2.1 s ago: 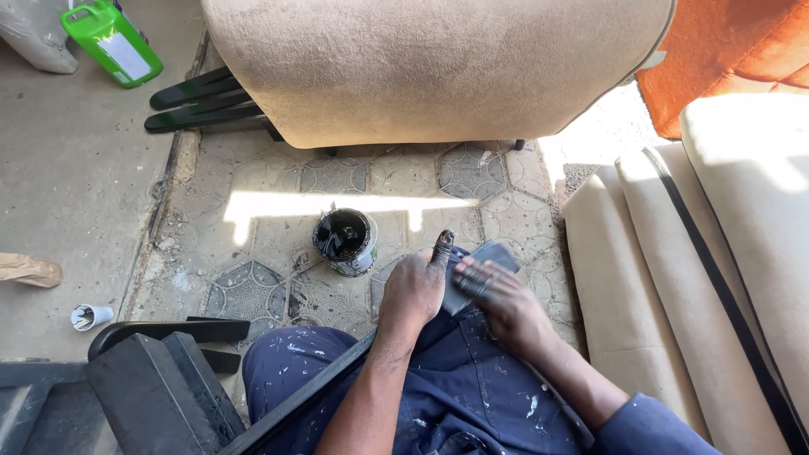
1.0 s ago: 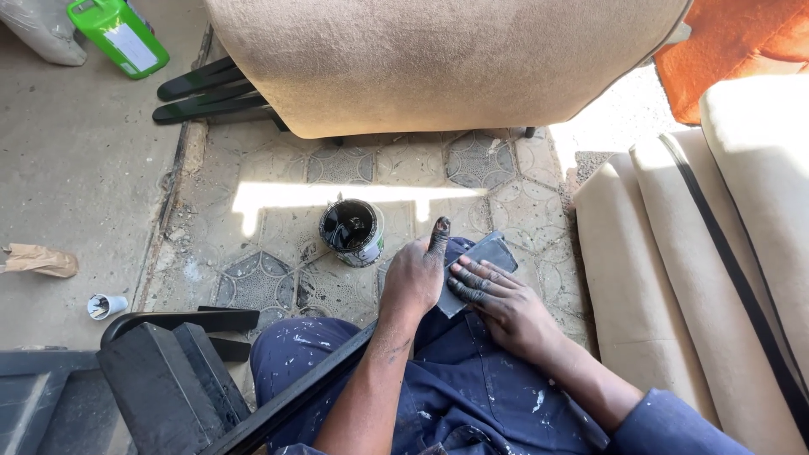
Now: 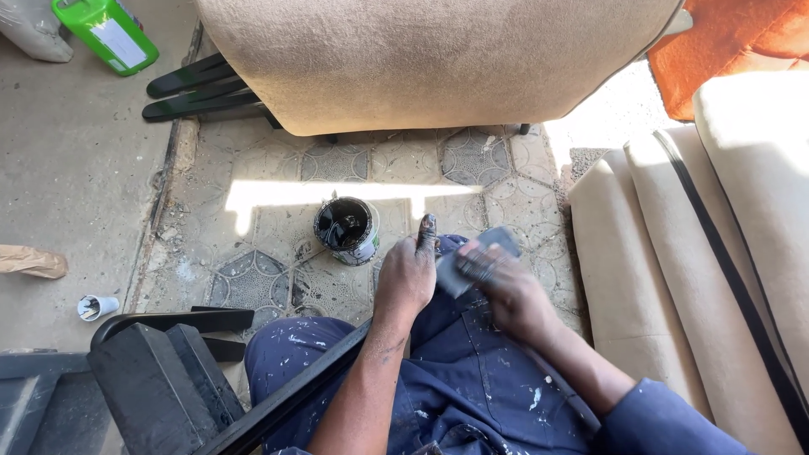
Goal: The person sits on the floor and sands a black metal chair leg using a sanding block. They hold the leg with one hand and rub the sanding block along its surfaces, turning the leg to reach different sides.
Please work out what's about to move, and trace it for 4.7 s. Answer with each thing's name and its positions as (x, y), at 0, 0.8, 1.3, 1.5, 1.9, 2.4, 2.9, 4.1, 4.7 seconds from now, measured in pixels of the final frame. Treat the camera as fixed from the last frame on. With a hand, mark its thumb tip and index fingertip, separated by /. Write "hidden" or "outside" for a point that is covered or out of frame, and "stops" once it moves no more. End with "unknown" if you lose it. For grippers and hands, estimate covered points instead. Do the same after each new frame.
dark grey sanding pad: (477, 259) (496, 249) (514, 267) (502, 263) (493, 277) (523, 258) (479, 237) (477, 233) (482, 218)
left hand: (429, 219)/(435, 255) (433, 219)/(435, 256) (444, 250)/(444, 255) (445, 251)/(440, 258) (435, 248)/(436, 259) (429, 249)/(432, 258) (416, 220)/(422, 248) (438, 246)/(436, 257) (431, 265)/(440, 264)
right hand: (481, 282)/(464, 273) (495, 260)/(475, 248) (496, 246)/(506, 247) (479, 247)/(494, 256) (469, 257)/(480, 268) (508, 231)/(518, 245) (488, 254)/(480, 232) (468, 252)/(461, 237) (492, 233)/(489, 230)

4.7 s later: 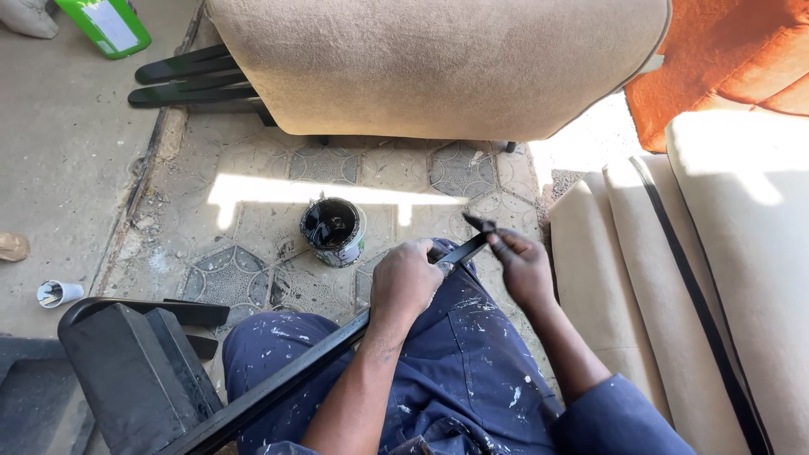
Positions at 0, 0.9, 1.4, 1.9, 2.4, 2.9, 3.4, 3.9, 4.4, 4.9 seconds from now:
black chair leg with block base: (281, 382) (279, 386) (283, 381) (288, 381) (293, 376) (286, 377) (279, 386) (282, 389) (287, 382) (303, 381)
dark grey sanding pad: (482, 226) (487, 244) (488, 252) (487, 250) (487, 253) (501, 238) (479, 242) (512, 250) (498, 255) (504, 247)
left hand: (432, 267)/(440, 266) (437, 263)/(441, 266) (425, 256)/(433, 258) (443, 264)/(443, 267) (435, 269)/(442, 265) (434, 267)/(441, 262) (434, 273)/(436, 269) (436, 273)/(439, 269) (439, 270)/(447, 269) (450, 269)/(454, 278)
right hand: (490, 242)/(486, 239) (492, 240)/(487, 253) (501, 247)/(498, 255) (499, 242)/(491, 250) (493, 257)/(490, 257) (496, 251)/(487, 263) (488, 258)/(480, 253) (522, 247)/(523, 253) (508, 243)/(495, 249) (521, 247)/(507, 242)

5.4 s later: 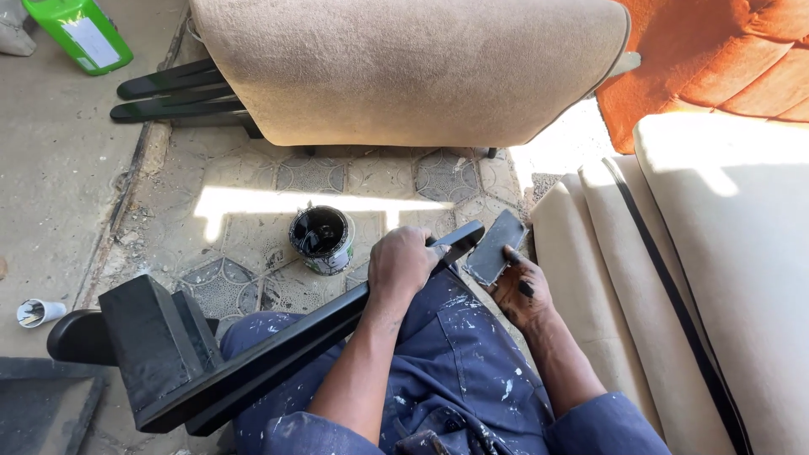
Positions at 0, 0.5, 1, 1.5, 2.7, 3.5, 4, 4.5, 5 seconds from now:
dark grey sanding pad: (497, 248) (497, 253) (486, 259) (527, 218) (515, 242) (507, 236) (466, 248) (492, 224) (502, 234)
left hand: (425, 247)/(431, 261) (443, 250)/(440, 264) (441, 252)/(437, 263) (440, 251)/(439, 263) (440, 246)/(442, 253) (430, 237)/(433, 241) (416, 217)/(417, 229) (450, 254)/(446, 255) (445, 252)/(443, 251)
right hand: (510, 247)/(495, 247) (501, 246)/(485, 243) (493, 256)/(495, 271) (521, 231)/(519, 230) (528, 255)/(517, 231) (508, 220)/(510, 229) (461, 266)/(438, 251) (500, 245)/(490, 235) (513, 228)/(505, 225)

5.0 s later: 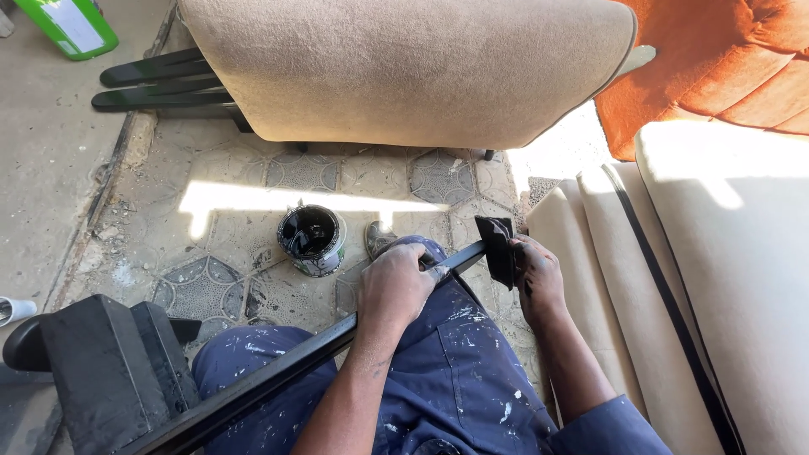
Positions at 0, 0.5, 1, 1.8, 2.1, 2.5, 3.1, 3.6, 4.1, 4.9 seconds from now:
dark grey sanding pad: (498, 250) (501, 250) (510, 255) (472, 251) (485, 252) (463, 266) (477, 258) (475, 260) (480, 265) (487, 268)
left hand: (437, 270)/(435, 267) (443, 271)/(435, 269) (446, 271)/(436, 268) (427, 257)/(423, 256) (427, 255)/(422, 252) (411, 240)/(402, 240) (427, 245)/(415, 252) (443, 273)/(435, 272) (436, 275)/(437, 270) (441, 270)/(437, 276)
right hand: (510, 245)/(501, 242) (516, 238)/(511, 231) (518, 242)/(525, 239) (467, 284)/(478, 263) (489, 269)/(482, 242) (481, 292)/(439, 260) (492, 267)/(485, 261) (483, 265)/(478, 263) (486, 266)/(487, 260) (503, 262)/(497, 258)

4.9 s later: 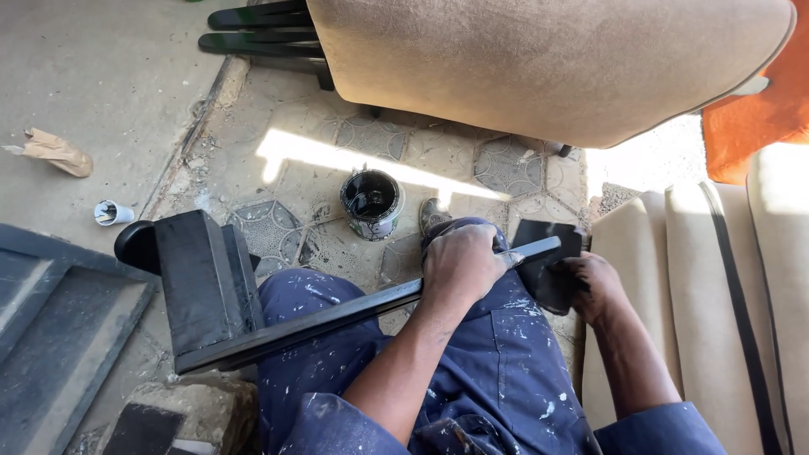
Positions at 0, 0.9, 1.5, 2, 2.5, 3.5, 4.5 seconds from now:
dark grey sanding pad: (546, 264) (551, 236) (544, 244) (566, 245) (538, 247) (557, 254) (558, 244)
right hand: (565, 262)/(559, 257) (554, 271)/(550, 236) (548, 271)/(541, 243) (562, 249)/(552, 234) (560, 285)/(540, 230) (566, 264)/(565, 260) (561, 274)/(547, 264)

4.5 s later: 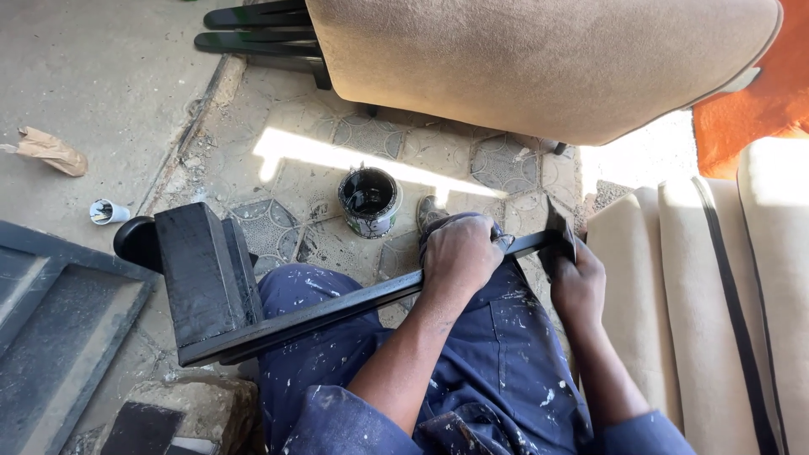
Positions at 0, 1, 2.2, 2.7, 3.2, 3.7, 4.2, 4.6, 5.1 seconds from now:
dark grey sanding pad: (556, 236) (560, 234) (497, 258) (545, 249) (562, 253) (514, 256) (527, 238) (579, 243) (511, 244)
left hand: (501, 242)/(494, 248) (503, 241)/(496, 243) (452, 179)/(456, 206) (468, 193)/(464, 215) (468, 199)/(468, 213) (451, 188)/(458, 204) (427, 176)/(447, 196) (452, 189)/(453, 202) (462, 206)/(459, 206)
right hand: (560, 265)/(546, 256) (564, 245)/(572, 244) (519, 294)/(484, 253) (551, 253)/(550, 253) (565, 247)/(562, 255) (539, 283)/(509, 239) (547, 277)/(532, 233) (585, 247)/(583, 251) (538, 264)/(520, 228)

